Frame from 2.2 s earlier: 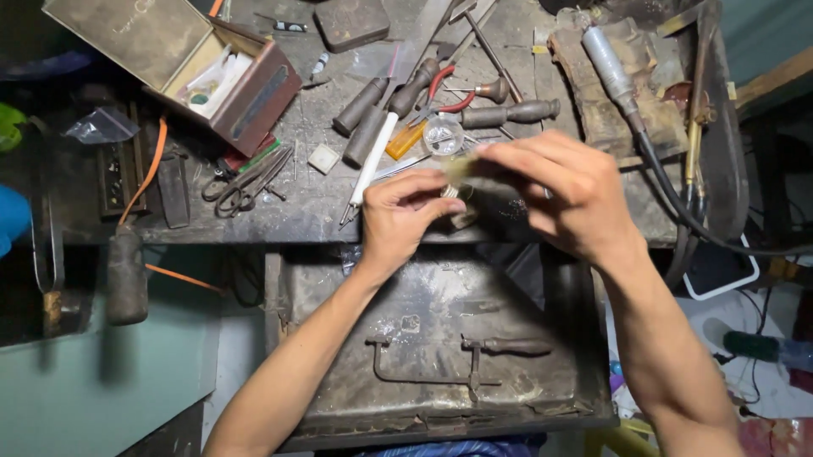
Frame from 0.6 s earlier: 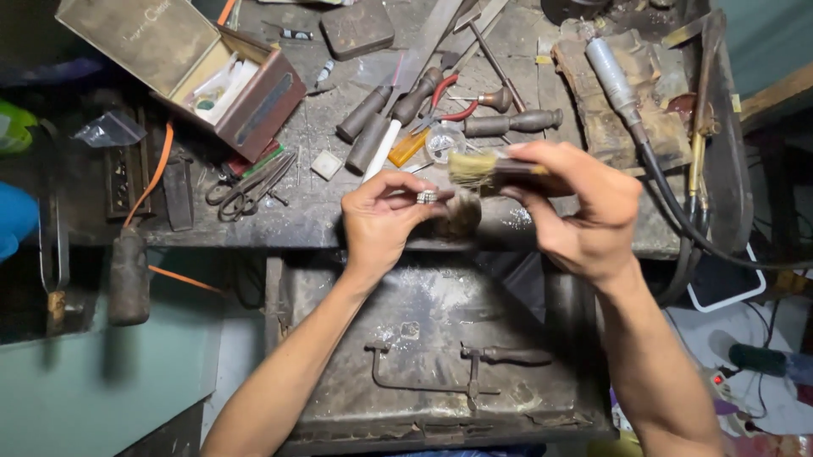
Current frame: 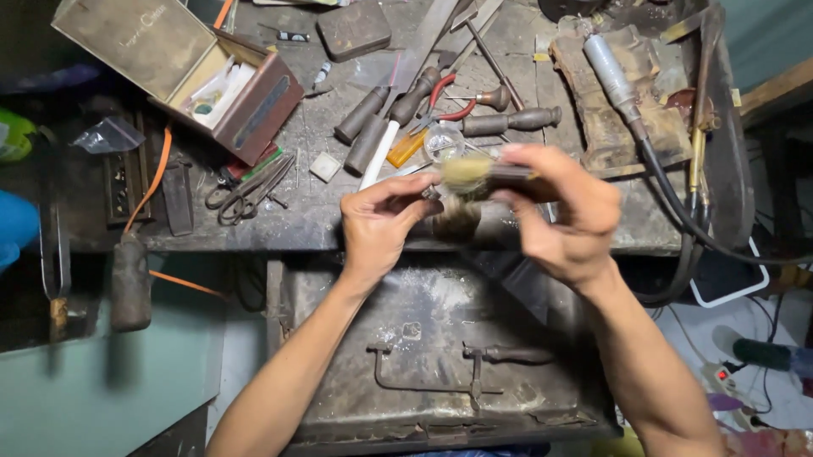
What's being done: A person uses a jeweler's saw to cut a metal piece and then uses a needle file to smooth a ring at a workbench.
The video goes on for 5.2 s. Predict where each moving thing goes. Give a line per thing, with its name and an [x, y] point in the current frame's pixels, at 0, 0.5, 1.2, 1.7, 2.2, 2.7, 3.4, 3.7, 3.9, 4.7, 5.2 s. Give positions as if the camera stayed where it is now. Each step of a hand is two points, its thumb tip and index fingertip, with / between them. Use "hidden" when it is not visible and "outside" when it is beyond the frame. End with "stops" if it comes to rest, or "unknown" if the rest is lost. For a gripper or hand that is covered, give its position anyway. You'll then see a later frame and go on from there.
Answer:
silver ring: [431, 192] [427, 204] [428, 200] [428, 199] [429, 200] [431, 201] [452, 181] [474, 168] [468, 172] [473, 176] [476, 178]
wide paintbrush with yellow handle: [495, 178] [484, 186] [487, 169] [497, 168] [469, 196] [602, 84] [577, 93] stops
left hand: [446, 205]/[431, 185] [438, 205]/[422, 176] [435, 204]/[418, 174] [436, 204]/[416, 172] [436, 207]/[427, 184] [439, 207]/[426, 185] [470, 189]/[444, 161] [479, 181]/[472, 152] [473, 186]/[465, 155] [474, 192]/[464, 163] [477, 194]/[468, 167]
right hand: [492, 184]/[499, 152] [499, 200]/[485, 175] [498, 183]/[473, 165] [487, 187]/[479, 156] [493, 201]/[490, 172] [593, 99]/[652, 46] [605, 108]/[626, 93] [492, 183]/[497, 164] [485, 186]/[486, 163] stops

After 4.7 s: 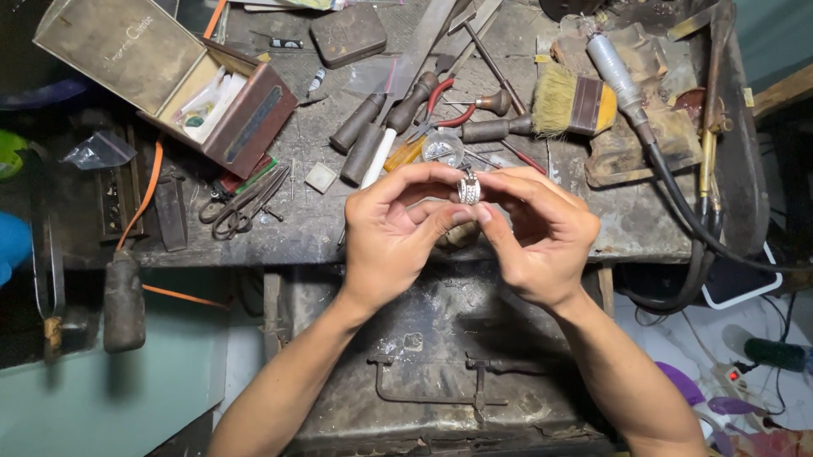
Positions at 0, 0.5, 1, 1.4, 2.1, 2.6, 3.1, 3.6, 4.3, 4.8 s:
silver ring: [469, 190] [472, 193] [473, 194] [471, 195] [456, 190] [445, 187] stops
thin metal needle file: [483, 159] [483, 159] [483, 159] [483, 159] [483, 159] [483, 159] [483, 159] [491, 165] [537, 158] [527, 195]
right hand: [478, 200]/[482, 177] [479, 204]/[486, 179] [480, 204]/[488, 182] [481, 203]/[490, 184] [547, 143]/[543, 148] [560, 174]/[551, 166] [532, 165]/[519, 145] [500, 168]/[493, 162] [546, 174]/[534, 151] [530, 196]/[512, 186]

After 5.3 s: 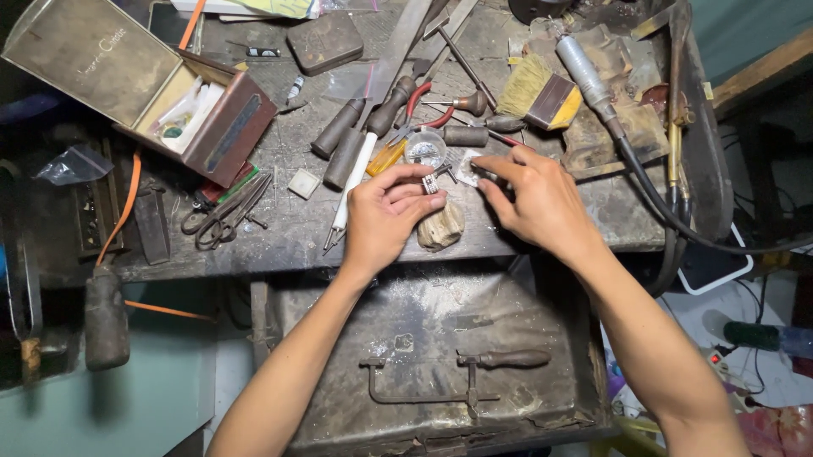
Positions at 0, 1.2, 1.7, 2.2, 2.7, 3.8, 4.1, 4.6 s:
thin metal needle file: [489, 175] [459, 188] hidden hidden hidden [537, 240] stops
right hand: [486, 183]/[475, 164] [469, 199]/[460, 187] [479, 271]/[481, 271] [514, 190]/[492, 171] [499, 182]/[479, 173] [534, 258]/[517, 242] [530, 255]/[514, 244] [533, 249]/[517, 242]

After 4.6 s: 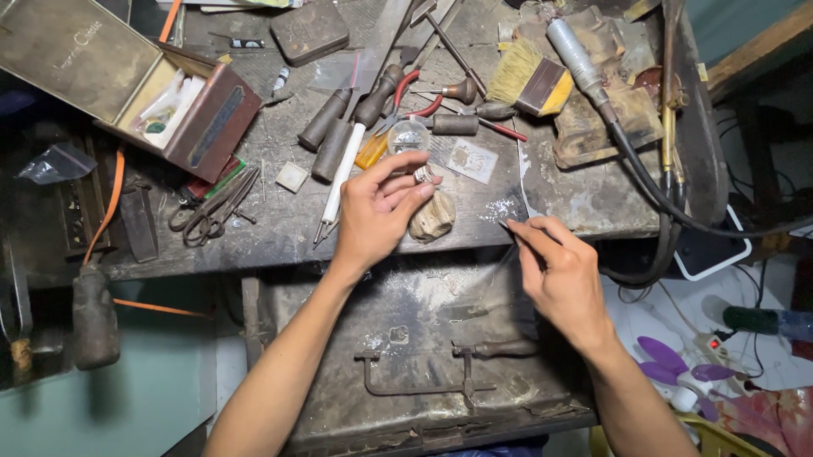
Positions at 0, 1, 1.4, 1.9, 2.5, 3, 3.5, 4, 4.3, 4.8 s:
silver ring: [423, 174] [447, 190] stops
thin metal needle file: [516, 230] [473, 201] [471, 204] [468, 204] [468, 207] [468, 205] [469, 207] [469, 203] [468, 201] [465, 196]
left hand: [433, 189]/[427, 160] [450, 202]/[456, 175] [452, 205]/[454, 187] stops
right hand: [523, 237]/[507, 231] [486, 210]/[467, 196] [482, 216]/[461, 201] [477, 215]/[456, 200] [477, 216]/[456, 200] [476, 214]/[455, 203] [478, 216]/[458, 206] [483, 216]/[460, 204] [483, 216]/[461, 202] [488, 211]/[488, 227]

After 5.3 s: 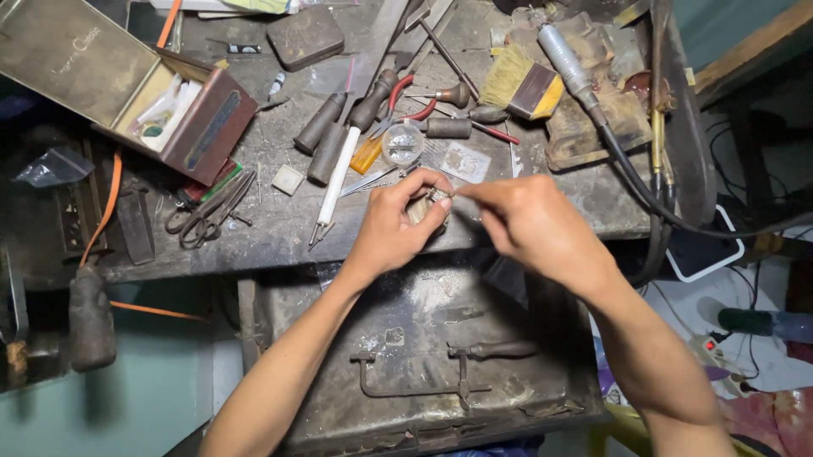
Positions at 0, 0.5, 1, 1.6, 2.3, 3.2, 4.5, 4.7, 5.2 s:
thin metal needle file: [465, 197] [506, 168] [496, 163] [490, 164] [521, 221] [504, 231] [488, 218] [478, 211] [465, 206]
right hand: [486, 211]/[474, 210] [504, 188]/[485, 177] [491, 181]/[475, 172] [488, 187]/[466, 170] [527, 236]/[509, 222] [512, 241]/[497, 233] [489, 219]/[474, 213] [479, 214]/[463, 207] [472, 211]/[454, 202]

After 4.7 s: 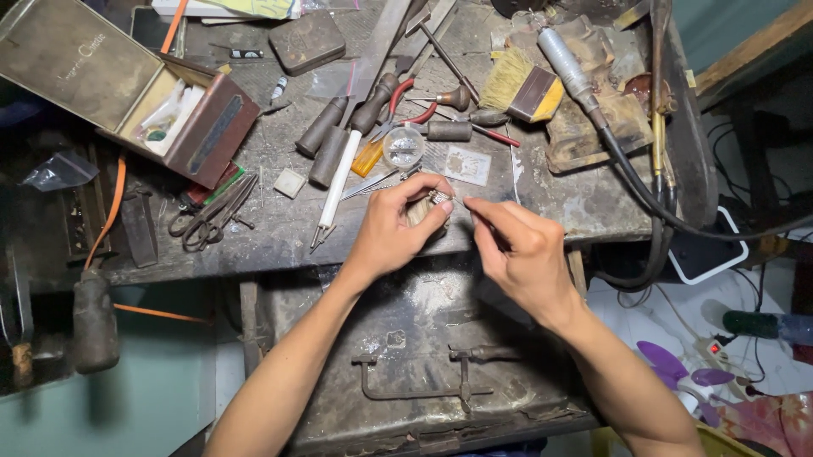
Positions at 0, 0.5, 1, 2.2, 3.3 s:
thin metal needle file: [478, 213] [465, 208] [465, 209] [462, 205] [503, 172]
right hand: [478, 216]/[463, 209] [472, 213]/[454, 204] [474, 214]/[455, 209] [471, 216]/[452, 211] [494, 187]/[479, 176]

